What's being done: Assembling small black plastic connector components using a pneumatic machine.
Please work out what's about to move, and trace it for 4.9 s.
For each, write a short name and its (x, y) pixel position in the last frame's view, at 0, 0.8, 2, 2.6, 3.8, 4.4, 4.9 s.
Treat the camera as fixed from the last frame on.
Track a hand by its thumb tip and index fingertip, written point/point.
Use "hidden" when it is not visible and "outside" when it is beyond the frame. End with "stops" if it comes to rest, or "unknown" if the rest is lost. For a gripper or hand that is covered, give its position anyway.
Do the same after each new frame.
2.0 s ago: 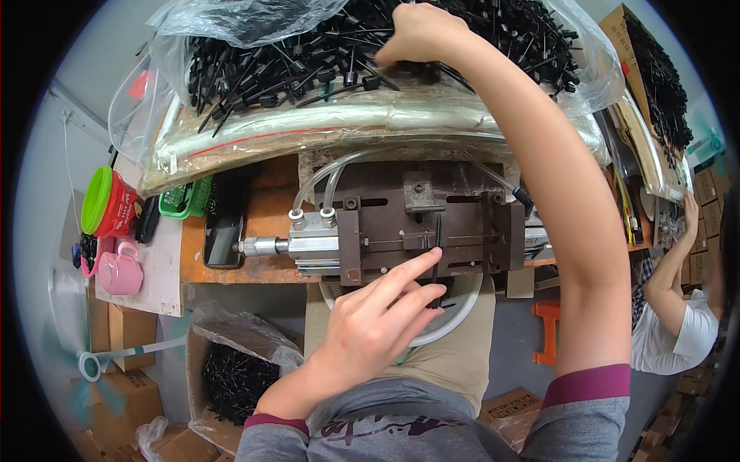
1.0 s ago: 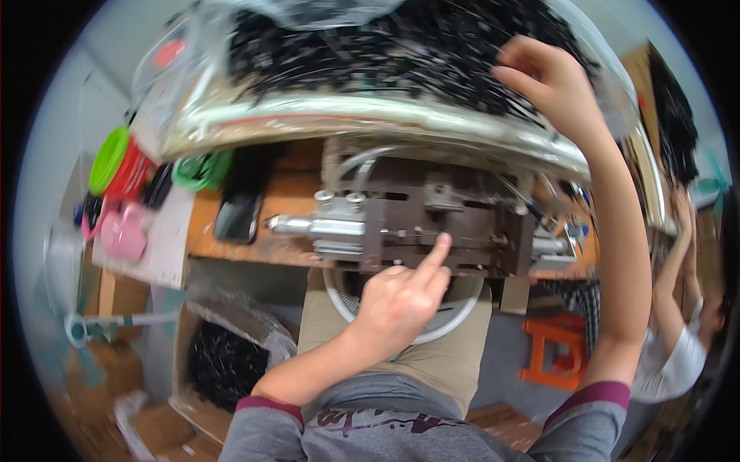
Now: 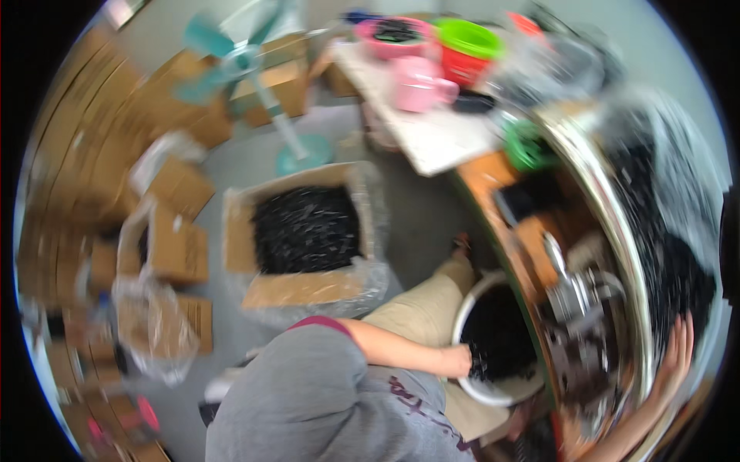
black plastic connector stem: hidden hidden (611, 350) (577, 348) hidden hidden hidden
black plastic connector stem: hidden hidden hidden hidden (611, 389) (571, 393) (575, 350)
black plastic connector stem: hidden hidden hidden hidden (602, 405) (562, 404) (594, 409)
left hand: (455, 374)/(453, 369) (630, 329)/(636, 319) (581, 378)/(600, 366) (538, 372)/(552, 366) (538, 377)/(555, 372) (553, 393)/(574, 386) (538, 374)/(554, 369)
right hand: (687, 335)/(689, 316) (544, 389)/(561, 382) (654, 347)/(670, 332) (661, 335)/(669, 323) (607, 386)/(628, 373) (568, 394)/(586, 379) (576, 400)/(614, 384)

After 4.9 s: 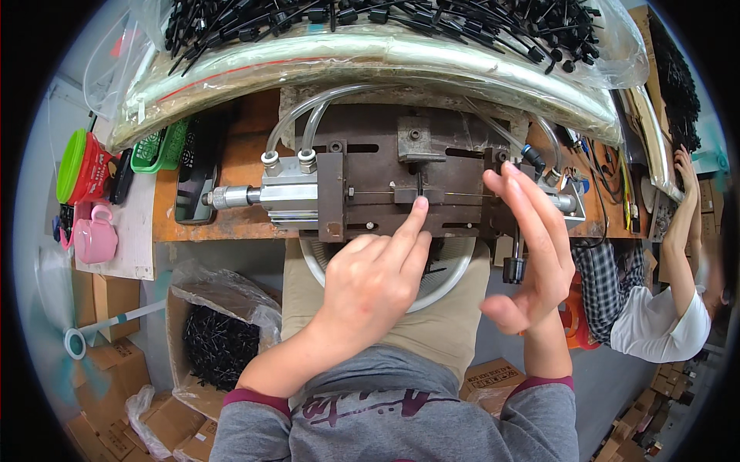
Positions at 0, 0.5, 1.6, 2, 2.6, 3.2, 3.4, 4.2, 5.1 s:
black plastic connector stem: (515, 252) (469, 221) hidden hidden hidden hidden hidden hidden hidden
black plastic connector stem: hidden hidden (393, 123) (412, 188) (417, 178) hidden hidden hidden hidden
bunch of black connector stems: hidden hidden hidden hidden hidden outside (507, 52) (551, 78) (528, 186)
left hand: (415, 261)/(418, 240) (426, 194)/(422, 164) (393, 190)/(391, 152) (408, 267)/(410, 246) (415, 255)/(416, 238) (437, 295)/(442, 250) (425, 142)/(414, 48) (422, 267)/(422, 244) (408, 257)/(417, 235)
right hand: (468, 274)/(507, 183) (456, 267)/(470, 248) (475, 34)/(468, 10) (436, 21)/outside outside outside (493, 45)/(484, 24) (560, 71)/(548, 61) (540, 169)/(529, 168)

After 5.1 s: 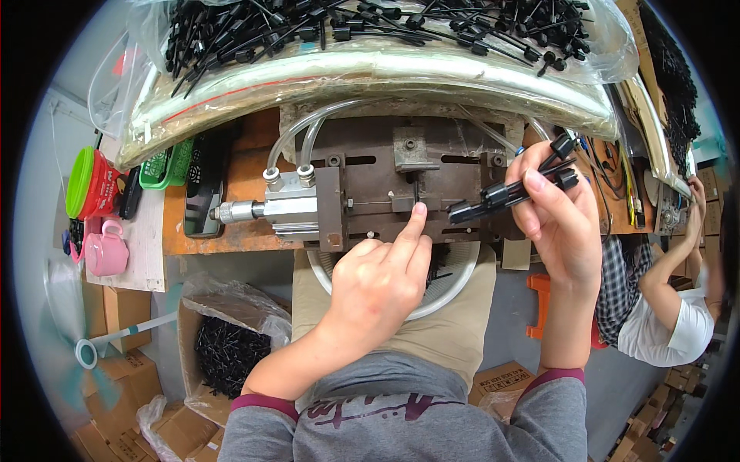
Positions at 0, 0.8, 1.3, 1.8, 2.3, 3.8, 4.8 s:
bunch of black connector stems: (520, 188) (532, 188) (519, 212) (501, 238) (546, 218) (540, 230) (416, 192)
black plastic connector stem: (474, 210) (417, 217) (416, 194) hidden hidden hidden hidden
black plastic connector stem: hidden hidden (494, 231) (461, 268) (416, 193) hidden hidden
left hand: (410, 264)/(417, 242) (422, 291)/(424, 257) (412, 266)/(416, 243) (430, 316)/(445, 287) (417, 265)/(416, 243) (423, 264)/(420, 241) outside
right hand: (530, 171)/(521, 170) (542, 176)/(531, 175) (523, 194)/(513, 198) (485, 225)/(477, 215) (531, 219)/(533, 190) (503, 258)/(541, 218) (422, 260)/(421, 247)

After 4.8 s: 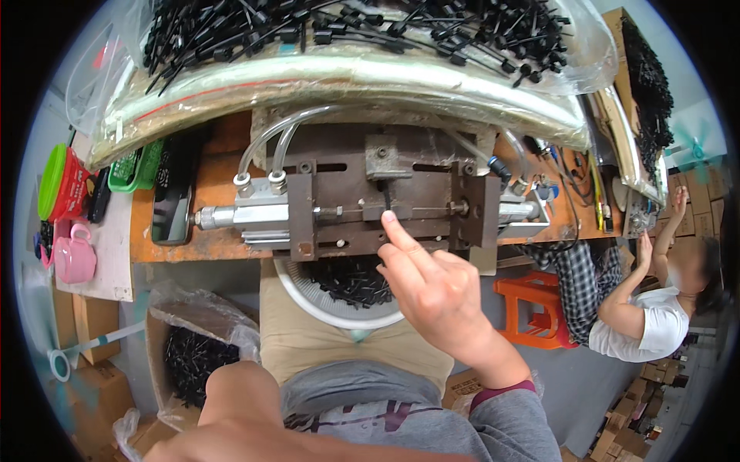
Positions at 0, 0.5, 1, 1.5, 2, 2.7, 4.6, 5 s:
bunch of black connector stems: hidden hidden hidden hidden (355, 22) outside (446, 283) (470, 284)
black plastic connector stem: hidden hidden hidden hidden hidden hidden (410, 256) (387, 203)
right hand: (392, 268)/(392, 255) (379, 320)/(377, 306) (378, 328)/(373, 303) (434, 59)/(444, 36) (383, 40)/(380, 25) (442, 5)/outside (436, 272)/(430, 232) (442, 258)/(461, 242)

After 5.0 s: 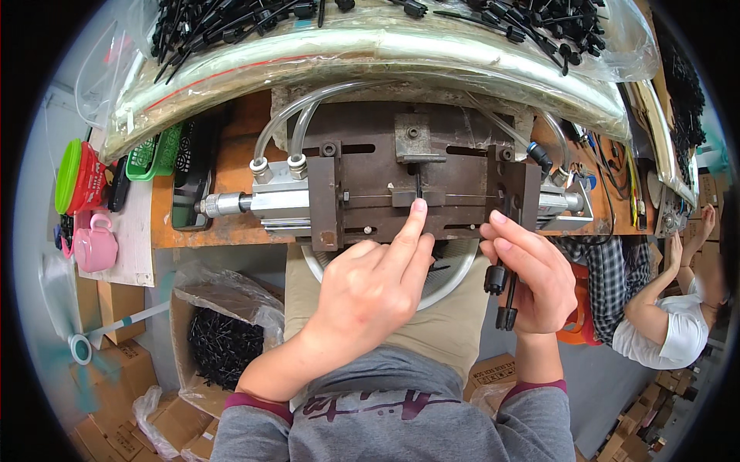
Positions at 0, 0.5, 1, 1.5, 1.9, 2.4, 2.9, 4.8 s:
bunch of black connector stems: (504, 283) (479, 294) (511, 274) (449, 222) (417, 187) (420, 216) hidden hidden
black plastic connector stem: (419, 188) (420, 221) hidden hidden hidden hidden hidden hidden
black plastic connector stem: (496, 266) (457, 259) (418, 186) hidden hidden hidden hidden hidden
bunch of black connector stems: hidden hidden hidden hidden hidden hidden (516, 23) (536, 173)
left hand: (413, 264)/(418, 240) (439, 302)/(448, 271) (409, 266)/(418, 241) (439, 136)/(438, 97) (421, 16)/(405, 6) (472, 31)/(444, 1) (447, 186)/(457, 139) (432, 253)/(444, 212)
right hand: (475, 251)/(497, 236) (463, 278)/(468, 248) (463, 306)/(512, 239) (439, 275)/(451, 258) (418, 260)/(423, 249) (512, 124)/(525, 101) (514, 38)/(517, 12) (533, 157)/(503, 158)

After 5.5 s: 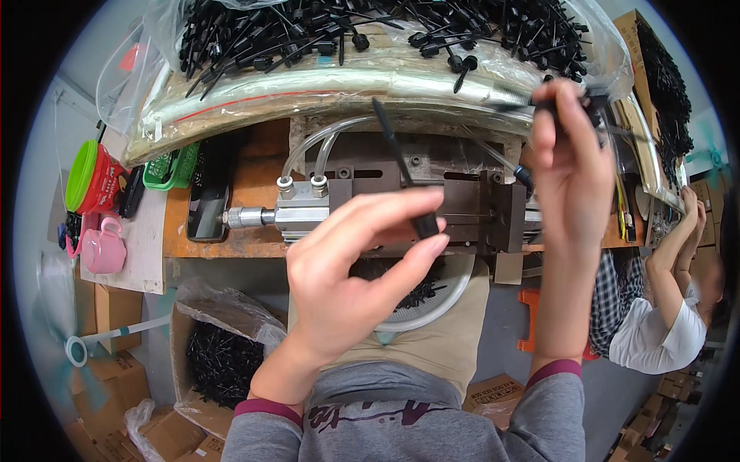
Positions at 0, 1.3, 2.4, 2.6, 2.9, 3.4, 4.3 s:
black plastic connector stem: (404, 171) (421, 207) hidden hidden hidden hidden hidden
black plastic connector stem: hidden (520, 174) (424, 226) hidden hidden hidden hidden
black plastic connector stem: hidden hidden (441, 76) (463, 50) (407, 37) (416, 227) (421, 224)
bunch of black connector stems: hidden (485, 62) (485, 62) (485, 62) (477, 54) (541, 128) (466, 289)
left hand: (423, 244)/(430, 190) (423, 276)/(425, 255) (432, 66)/(449, 68) (455, 48)/(464, 44) (400, 68)/(436, 68) (408, 289)/(414, 262) (438, 298)/(444, 268)
right hand: (571, 96)/(545, 94) (488, 226)/(499, 191) (458, 224)/(464, 199) (510, 81)/(513, 55) (490, 64)/(474, 32) (514, 121)/(515, 98) (455, 286)/(458, 249)

